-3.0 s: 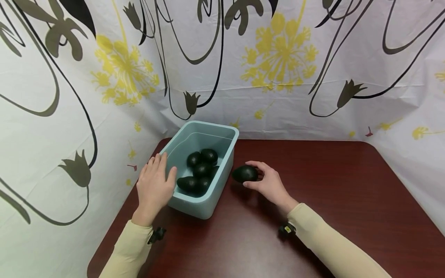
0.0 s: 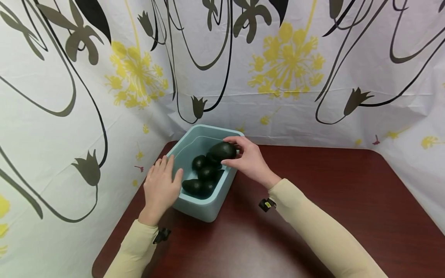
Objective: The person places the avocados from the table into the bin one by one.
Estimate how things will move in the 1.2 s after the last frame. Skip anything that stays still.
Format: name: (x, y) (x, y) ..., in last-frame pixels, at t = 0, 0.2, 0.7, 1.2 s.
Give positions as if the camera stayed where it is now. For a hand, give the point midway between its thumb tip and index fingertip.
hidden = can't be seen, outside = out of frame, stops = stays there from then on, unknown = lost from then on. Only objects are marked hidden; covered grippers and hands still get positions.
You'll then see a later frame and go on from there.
dark green avocado: (222, 152) (216, 150) (202, 157) (201, 168)
right hand: (228, 151) (220, 150) (204, 156) (202, 171)

